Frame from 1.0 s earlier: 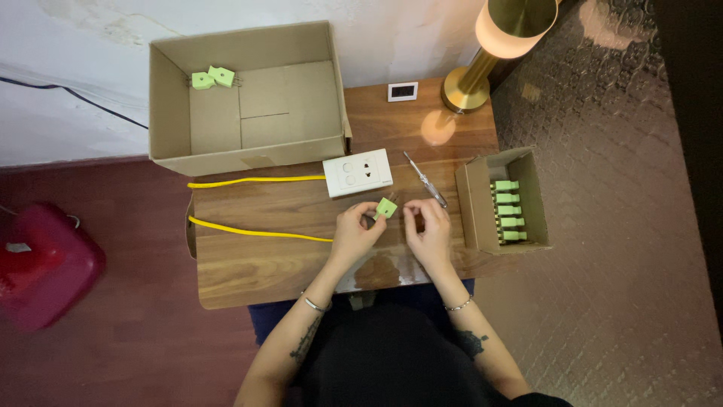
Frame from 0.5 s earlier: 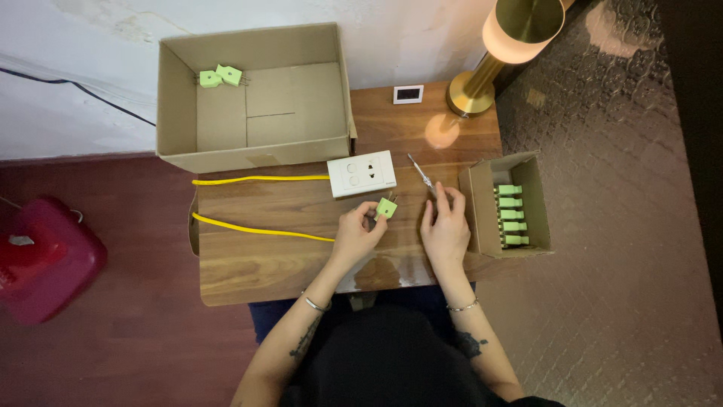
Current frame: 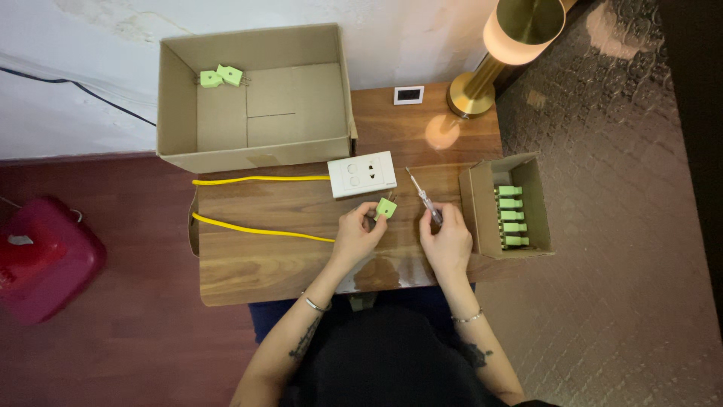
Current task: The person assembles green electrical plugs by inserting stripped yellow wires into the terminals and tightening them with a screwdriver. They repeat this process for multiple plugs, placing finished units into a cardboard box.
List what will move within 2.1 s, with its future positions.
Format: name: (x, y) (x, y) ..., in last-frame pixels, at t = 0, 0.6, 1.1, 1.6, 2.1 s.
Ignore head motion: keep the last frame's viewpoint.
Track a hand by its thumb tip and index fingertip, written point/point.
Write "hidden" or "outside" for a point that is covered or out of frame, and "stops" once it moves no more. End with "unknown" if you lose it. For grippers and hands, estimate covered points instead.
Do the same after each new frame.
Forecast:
clear-handled tester screwdriver: (425, 197) (422, 228) (416, 228) stops
right hand: (428, 214)/(433, 211) (432, 240)/(431, 232) (426, 240)/(423, 232) (423, 242)/(421, 227) (424, 237)/(424, 218)

